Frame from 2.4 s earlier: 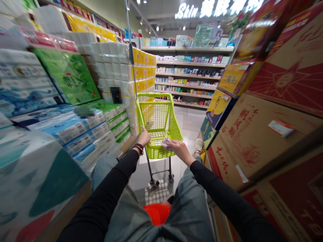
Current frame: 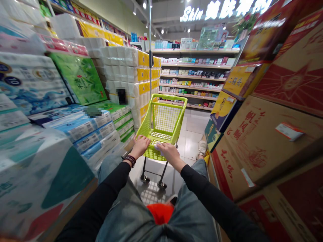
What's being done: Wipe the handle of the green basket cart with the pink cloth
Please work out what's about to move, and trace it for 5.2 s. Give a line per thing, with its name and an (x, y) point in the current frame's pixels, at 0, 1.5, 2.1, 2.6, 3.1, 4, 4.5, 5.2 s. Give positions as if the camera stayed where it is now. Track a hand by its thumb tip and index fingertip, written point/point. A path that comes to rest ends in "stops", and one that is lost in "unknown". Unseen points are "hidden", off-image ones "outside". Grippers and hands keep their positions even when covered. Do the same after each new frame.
green basket shopping cart: (161, 131) (165, 128) (165, 127) (166, 128) (166, 127) (164, 127) (166, 126) (167, 126)
pink cloth: (158, 146) (164, 140) (166, 138) (168, 141) (168, 139) (164, 140) (162, 136) (154, 140)
left hand: (150, 141)/(150, 144) (153, 148)/(154, 140) (153, 148)/(154, 140) (153, 147)/(154, 140) (153, 145)/(154, 140) (147, 143)/(148, 139) (157, 145)/(154, 142) (153, 146)/(150, 142)
right hand: (160, 148)/(157, 145) (161, 143)/(159, 144) (165, 134)/(165, 132) (166, 143)/(164, 140) (172, 140)/(164, 139) (163, 139)/(163, 139) (164, 136)/(162, 134) (156, 141)/(152, 138)

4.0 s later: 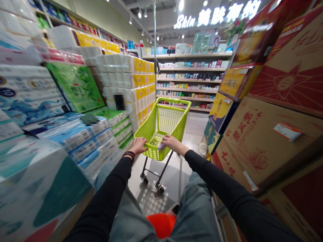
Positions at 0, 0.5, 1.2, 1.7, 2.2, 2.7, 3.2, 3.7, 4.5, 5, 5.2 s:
pink cloth: (162, 146) (161, 141) (153, 146) (157, 143) (161, 138) (156, 140) (155, 142) (157, 140) (169, 137) (160, 139) (171, 136)
left hand: (146, 149)/(146, 145) (156, 151)/(152, 148) (152, 152)/(148, 148) (150, 153)/(146, 149) (145, 153)/(142, 148) (149, 148)/(150, 145) (146, 149)/(149, 144) (149, 149)/(148, 145) (146, 148)/(145, 146) stops
right hand: (162, 144)/(162, 145) (163, 141)/(160, 140) (154, 146)/(150, 144) (157, 143)/(155, 142) (163, 137)/(162, 137) (157, 140)/(157, 139) (155, 141)/(155, 140) (158, 140)/(156, 139) (171, 135)/(168, 135) (159, 138)/(159, 139) (172, 134)/(171, 135)

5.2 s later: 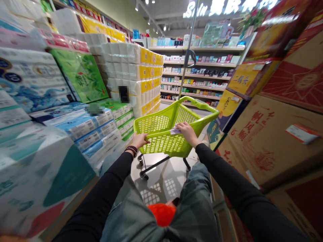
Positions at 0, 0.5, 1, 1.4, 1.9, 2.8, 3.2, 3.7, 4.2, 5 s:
pink cloth: (176, 131) (174, 128) (168, 132) (158, 133) (174, 129) (174, 127) (176, 129) (174, 128) (172, 129) (184, 131)
left hand: (149, 143)/(148, 140) (149, 143)/(149, 138) (149, 143)/(149, 139) (148, 142)/(148, 138) (149, 142)/(148, 140) (160, 138)/(160, 129) (157, 138)/(157, 130) (157, 138)/(157, 130) (161, 139)/(160, 131) (159, 138)/(159, 132)
right hand: (176, 130)/(175, 130) (172, 132)/(168, 130) (169, 133)/(166, 132) (159, 135)/(155, 133) (174, 131)/(170, 128) (173, 128)/(171, 124) (174, 129)/(173, 127) (175, 130)/(171, 128) (172, 131)/(169, 129) (185, 129)/(180, 126)

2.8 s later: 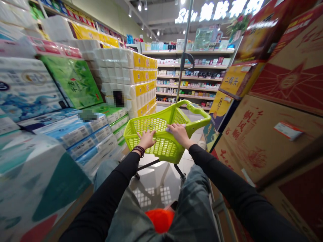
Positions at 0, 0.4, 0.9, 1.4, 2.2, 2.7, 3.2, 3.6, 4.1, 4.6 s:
pink cloth: (169, 129) (170, 131) (169, 131) (167, 131) (179, 133) (180, 133) (188, 130) (182, 129) (173, 137) (168, 146)
left hand: (156, 141)/(155, 132) (153, 141)/(152, 133) (153, 141)/(152, 133) (157, 141)/(155, 134) (154, 141)/(154, 135) (152, 141)/(152, 134) (151, 139)/(152, 132) (166, 138)/(168, 129) (158, 137)/(163, 129) (156, 136)/(160, 128)
right hand: (167, 130)/(166, 127) (169, 131)/(168, 129) (170, 132)/(166, 130) (167, 133)/(164, 131) (179, 131)/(174, 128) (183, 130)/(179, 126) (190, 125)/(188, 122) (181, 130)/(178, 126) (177, 143)/(169, 143) (173, 151)/(167, 150)

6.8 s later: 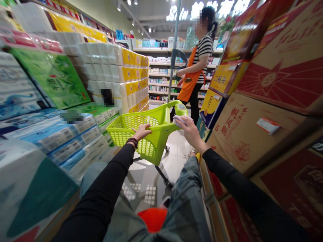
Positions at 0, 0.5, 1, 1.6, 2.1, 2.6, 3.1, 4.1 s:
green basket shopping cart: (145, 132) (147, 132) (147, 134) (146, 130) (147, 131) (150, 133) (154, 132) (154, 131)
pink cloth: (178, 120) (176, 122) (171, 126) (152, 124) (160, 130) (168, 133) (169, 128) (163, 123)
left hand: (150, 132)/(150, 130) (151, 132)/(151, 132) (143, 133)/(146, 130) (153, 132)/(153, 125) (153, 134)/(153, 126) (154, 137)/(154, 128) (153, 135)/(154, 126) (147, 134)/(148, 125)
right hand: (182, 126)/(172, 118) (177, 124)/(173, 123) (172, 127)/(168, 126) (154, 126)/(154, 126) (159, 126)/(156, 125) (164, 125)/(162, 126) (165, 126)/(162, 122) (170, 127)/(161, 123)

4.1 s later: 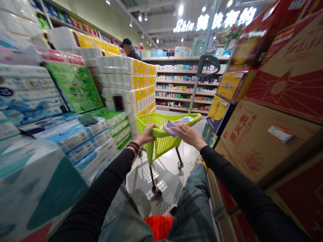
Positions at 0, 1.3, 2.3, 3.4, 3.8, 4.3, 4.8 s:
pink cloth: (172, 128) (169, 124) (172, 122) (164, 123) (182, 123) (182, 125) (183, 122)
left hand: (155, 139)/(157, 130) (153, 134)/(156, 133) (144, 134)/(146, 134) (143, 134)/(144, 134) (141, 135)/(143, 134) (137, 136)/(138, 135) (136, 135)/(139, 135)
right hand: (178, 133)/(170, 129) (174, 130)/(168, 123) (173, 128)/(169, 122) (159, 132)/(155, 128) (186, 128)/(179, 120) (184, 129)/(177, 122) (189, 128)/(182, 122)

